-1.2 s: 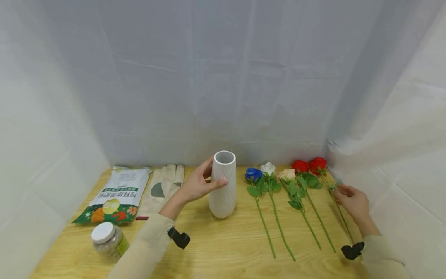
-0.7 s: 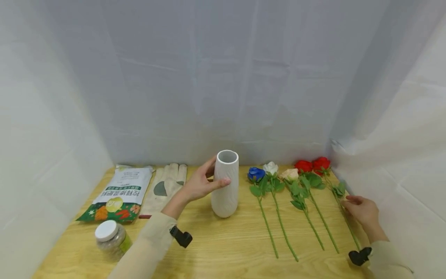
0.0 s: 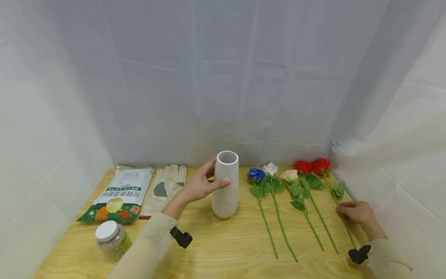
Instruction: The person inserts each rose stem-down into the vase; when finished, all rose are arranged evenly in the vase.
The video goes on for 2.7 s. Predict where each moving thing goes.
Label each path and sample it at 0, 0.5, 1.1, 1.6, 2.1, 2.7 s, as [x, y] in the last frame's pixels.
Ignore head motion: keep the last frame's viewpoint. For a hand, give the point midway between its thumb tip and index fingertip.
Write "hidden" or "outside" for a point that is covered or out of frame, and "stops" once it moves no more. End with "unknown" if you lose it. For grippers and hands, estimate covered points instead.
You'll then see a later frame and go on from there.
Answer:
red rose: [334, 194] [335, 198] [330, 185] [320, 170] [316, 158] [310, 138]
right hand: [328, 204] [323, 205] [315, 187] [303, 173] [295, 158] [287, 140]

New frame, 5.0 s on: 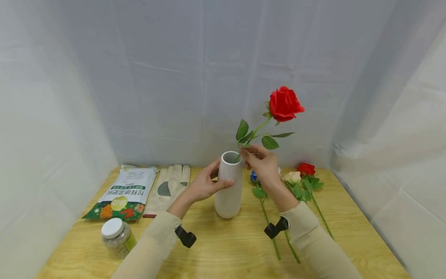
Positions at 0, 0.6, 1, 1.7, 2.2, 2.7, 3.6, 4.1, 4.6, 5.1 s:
red rose: [252, 136] [238, 151] stops
red rose: [312, 195] [312, 195] [312, 195] [312, 195] [312, 195] [312, 195] [315, 197] [321, 188] [321, 171] [319, 161]
right hand: [235, 150] [234, 153] [248, 152] [294, 166] [310, 181] [314, 195] [310, 205] [311, 194] [306, 176] [301, 165]

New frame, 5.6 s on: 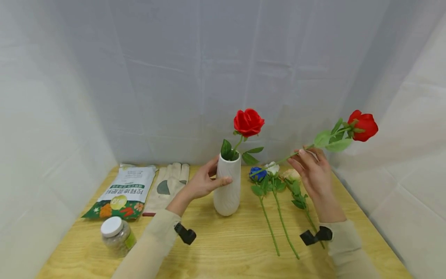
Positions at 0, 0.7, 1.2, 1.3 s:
red rose: [314, 145] [310, 132] [309, 126] [308, 126]
right hand: [293, 150] [280, 138] [277, 133] [274, 134]

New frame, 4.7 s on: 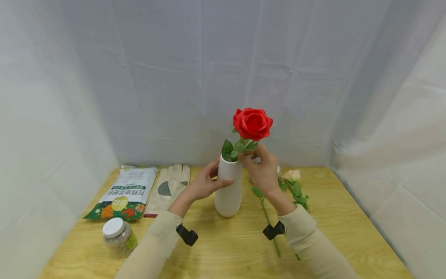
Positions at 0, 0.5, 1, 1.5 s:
red rose: [242, 148] [234, 155] [225, 158] [223, 154]
right hand: [235, 154] [230, 155] [223, 155] [219, 152]

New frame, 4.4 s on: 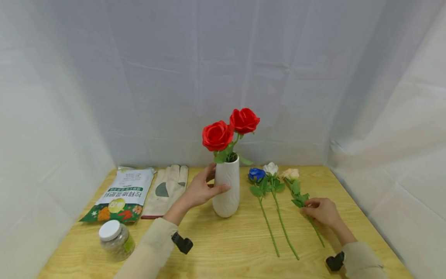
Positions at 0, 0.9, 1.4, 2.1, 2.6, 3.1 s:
peach rose: [302, 201] [303, 186] [299, 171] [299, 148] [295, 141] [281, 132]
right hand: [294, 205] [294, 196] [287, 177] [282, 154] [276, 147] [262, 141]

